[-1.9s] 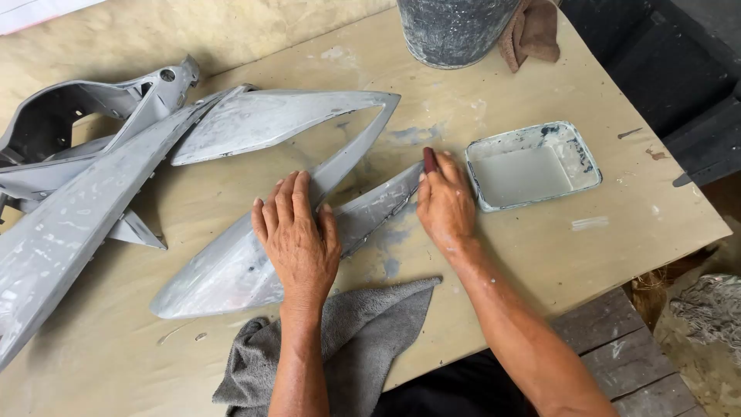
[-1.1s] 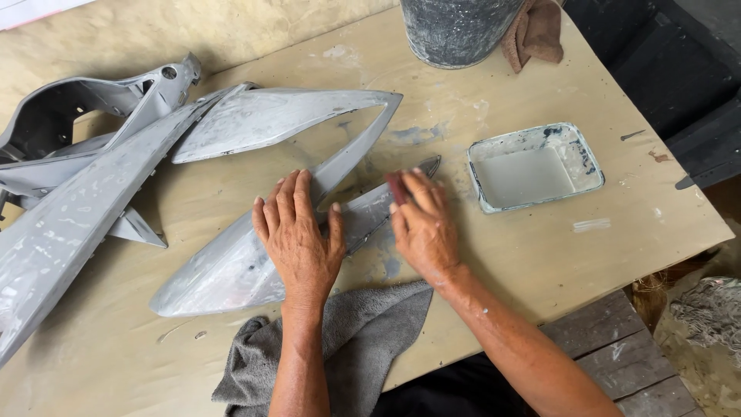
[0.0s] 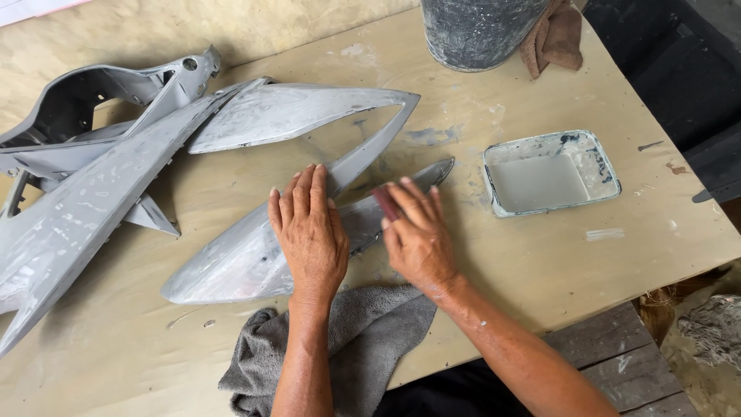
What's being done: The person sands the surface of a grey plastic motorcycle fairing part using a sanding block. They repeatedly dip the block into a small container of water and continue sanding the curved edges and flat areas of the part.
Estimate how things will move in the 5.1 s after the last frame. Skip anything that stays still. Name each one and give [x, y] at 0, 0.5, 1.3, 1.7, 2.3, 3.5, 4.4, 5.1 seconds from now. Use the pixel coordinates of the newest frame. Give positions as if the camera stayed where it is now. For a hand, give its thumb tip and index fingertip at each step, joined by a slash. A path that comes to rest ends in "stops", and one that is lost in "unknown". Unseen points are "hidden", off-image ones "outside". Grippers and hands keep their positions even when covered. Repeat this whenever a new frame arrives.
dark red sanding block: [388, 203] [405, 192] [426, 173] [439, 164] [451, 163] [412, 190] [371, 214] [355, 213]
left hand: [327, 199]/[324, 167] [342, 202]/[324, 168] [355, 205]/[323, 168] [353, 204]/[323, 169] [344, 202]/[323, 168] [325, 202]/[323, 168] [316, 214]/[325, 171] [318, 220]/[325, 177]
right hand: [387, 218]/[387, 206] [402, 206]/[402, 194] [422, 188]/[423, 175] [434, 179]/[434, 161] [443, 180]/[448, 160] [408, 205]/[408, 190] [370, 231]/[366, 212] [360, 223]/[355, 213]

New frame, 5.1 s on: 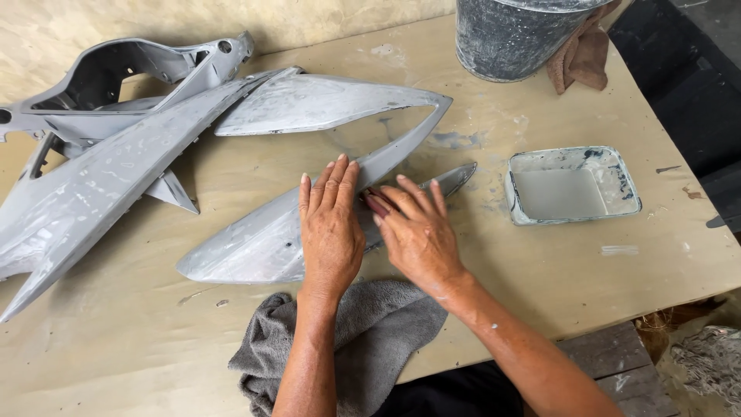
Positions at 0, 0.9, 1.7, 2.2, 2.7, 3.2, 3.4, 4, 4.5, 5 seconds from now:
dark red sanding block: [377, 205] [416, 191] [431, 188] [483, 188] [527, 185] [561, 183] [573, 182] [576, 161] [423, 192] [420, 188]
left hand: [344, 207]/[356, 165] [346, 206]/[356, 162] [374, 202]/[355, 159] [433, 202]/[430, 169] [554, 187]/[551, 193] [552, 188]/[550, 192] [549, 188]/[547, 192] [544, 184]/[556, 169] [358, 189]/[345, 158] [369, 186]/[341, 163]
right hand: [381, 215]/[377, 205] [412, 205]/[415, 196] [430, 200]/[429, 189] [481, 199]/[473, 195] [570, 199]/[565, 191] [590, 198]/[581, 198] [579, 192]/[578, 194] [577, 165]/[585, 169] [421, 209]/[421, 191] [408, 211]/[416, 186]

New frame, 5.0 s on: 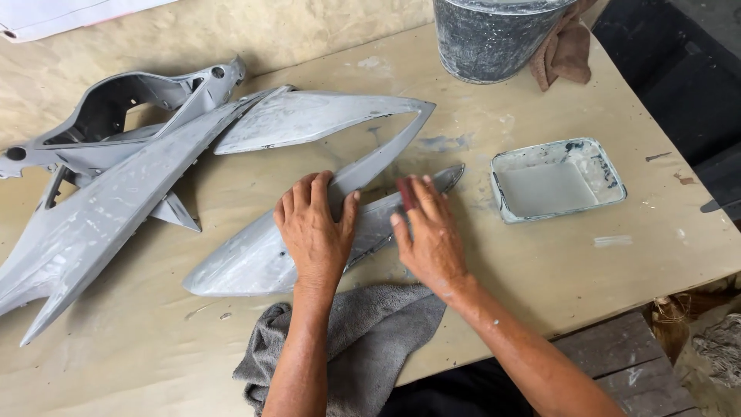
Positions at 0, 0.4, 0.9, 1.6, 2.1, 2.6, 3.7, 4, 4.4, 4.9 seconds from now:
dark red sanding block: [408, 193] [411, 190] [388, 201] [370, 203] [385, 185] [404, 165] [436, 122] [444, 112] [440, 111] [419, 143]
left hand: [357, 195]/[329, 175] [346, 196]/[329, 174] [340, 202]/[332, 172] [345, 205]/[332, 177] [351, 208]/[332, 179] [354, 208]/[332, 181] [355, 210]/[334, 182] [355, 212]/[334, 184] [353, 212]/[332, 181] [348, 207]/[333, 181]
right hand: [398, 216]/[404, 192] [399, 211]/[409, 188] [381, 223]/[385, 197] [360, 227]/[367, 193] [374, 207]/[381, 171] [392, 184]/[398, 153] [426, 134]/[428, 118] [437, 115]/[444, 100] [431, 122]/[437, 101] [407, 162]/[416, 135]

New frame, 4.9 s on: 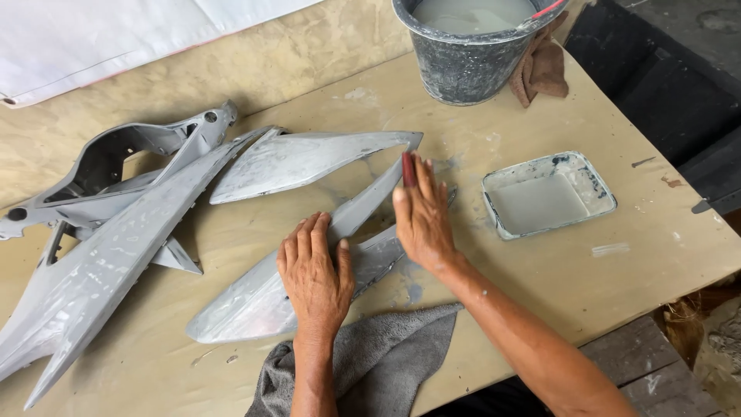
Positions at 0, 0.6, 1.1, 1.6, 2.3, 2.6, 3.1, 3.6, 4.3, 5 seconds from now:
dark red sanding block: [409, 170] [372, 217] [374, 215] [370, 218] [354, 246] [404, 222] [424, 203] [427, 199] [406, 220] [415, 210]
left hand: [344, 240]/[328, 215] [341, 238]/[327, 214] [340, 239]/[327, 215] [338, 240]/[326, 215] [331, 249]/[331, 214] [356, 250]/[331, 214] [361, 252]/[346, 215] [360, 251]/[339, 213] [364, 260]/[338, 211] [366, 276]/[338, 205]
right hand: [399, 190]/[405, 162] [363, 248]/[365, 205] [370, 241]/[371, 205] [367, 243]/[365, 207] [359, 272]/[348, 237] [400, 244]/[402, 219] [415, 223]/[422, 202] [420, 220]/[423, 195] [400, 245]/[403, 214] [397, 246]/[406, 204]

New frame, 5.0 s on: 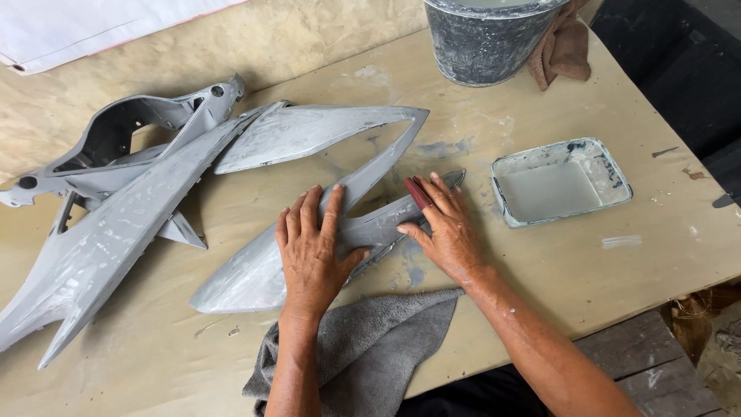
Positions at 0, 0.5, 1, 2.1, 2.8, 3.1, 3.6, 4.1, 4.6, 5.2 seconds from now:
dark red sanding block: [418, 193] [424, 195] [427, 192] [420, 200] [381, 228] [381, 225] [367, 234] [358, 238] stops
left hand: [366, 258]/[339, 185] [370, 249]/[337, 186] [371, 235]/[336, 188] [364, 229]/[337, 189] [330, 225]/[332, 190] [325, 226]/[327, 191] [324, 231]/[327, 194] [321, 236]/[327, 196] stops
right hand: [398, 229]/[410, 186] [420, 211]/[422, 193] [418, 213]/[424, 188] [412, 219]/[417, 195] [380, 243]/[381, 235] [380, 239]/[379, 228] [367, 245]/[362, 235] [356, 246]/[347, 234] [361, 251]/[354, 240] [355, 246]/[348, 234]

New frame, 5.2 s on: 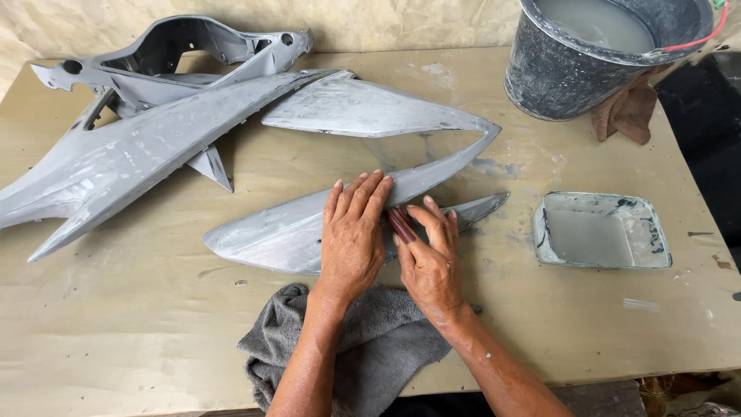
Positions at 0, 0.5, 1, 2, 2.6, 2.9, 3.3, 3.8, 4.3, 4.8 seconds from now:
dark red sanding block: [402, 226] [406, 230] [401, 226] [433, 225] [434, 223] [469, 212] [474, 209] [458, 215] [426, 227] [409, 231]
left hand: [371, 216]/[391, 178] [370, 216]/[391, 178] [371, 216]/[392, 178] [383, 214]/[390, 177] [400, 218]/[392, 178] [395, 212]/[392, 177] [391, 208]/[396, 177] [389, 206]/[397, 176] [401, 220]/[394, 176] [395, 215]/[391, 177]
right hand: [396, 234]/[392, 220] [400, 238]/[397, 228] [395, 234]/[392, 220] [428, 234]/[426, 225] [429, 235]/[426, 225] [460, 222]/[461, 211] [468, 220]/[471, 206] [450, 229]/[454, 211] [420, 242]/[419, 216] [405, 247]/[402, 226]

